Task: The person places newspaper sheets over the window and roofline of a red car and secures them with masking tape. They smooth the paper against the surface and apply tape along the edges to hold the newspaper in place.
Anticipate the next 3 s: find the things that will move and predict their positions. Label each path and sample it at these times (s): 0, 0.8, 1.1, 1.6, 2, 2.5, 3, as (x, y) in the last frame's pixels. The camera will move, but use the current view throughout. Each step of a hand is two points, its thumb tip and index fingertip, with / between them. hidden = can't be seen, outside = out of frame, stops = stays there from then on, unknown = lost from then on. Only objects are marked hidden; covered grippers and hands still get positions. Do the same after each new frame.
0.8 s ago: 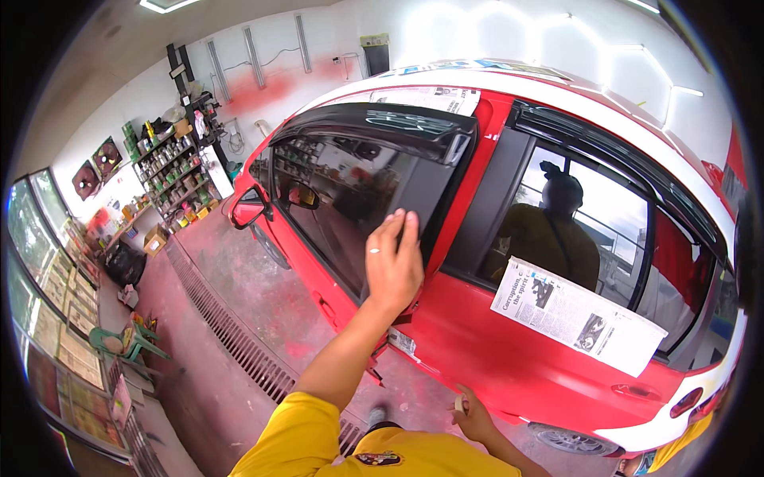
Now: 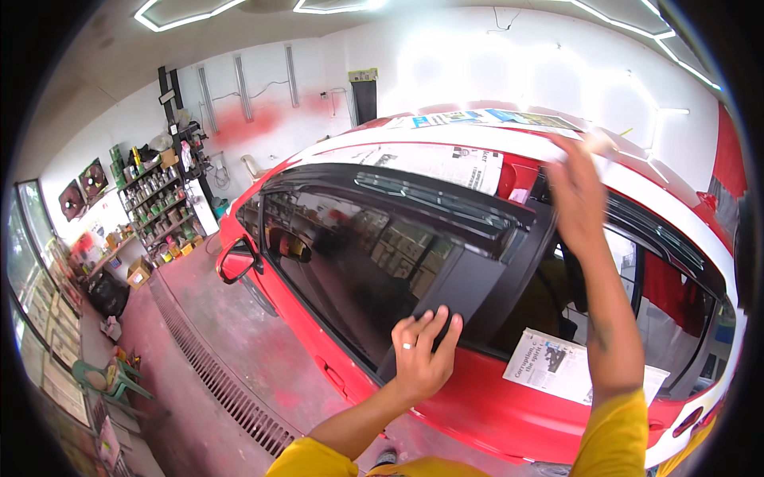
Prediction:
red car front door: (352, 296) (341, 285) (367, 283) (367, 274) stops
roll of masking tape: (593, 145) (531, 193) (650, 328) (639, 418) (612, 427) (608, 393) (603, 386)
left hand: (444, 335)/(454, 317) (454, 338)/(470, 319) (478, 307)/(492, 284) unknown
right hand: (563, 188)/(569, 162) (504, 224)/(496, 203) (619, 332)/(617, 311) (615, 411)/(618, 400) (583, 412)/(597, 399) (579, 387)/(586, 377) (571, 381)/(579, 369)

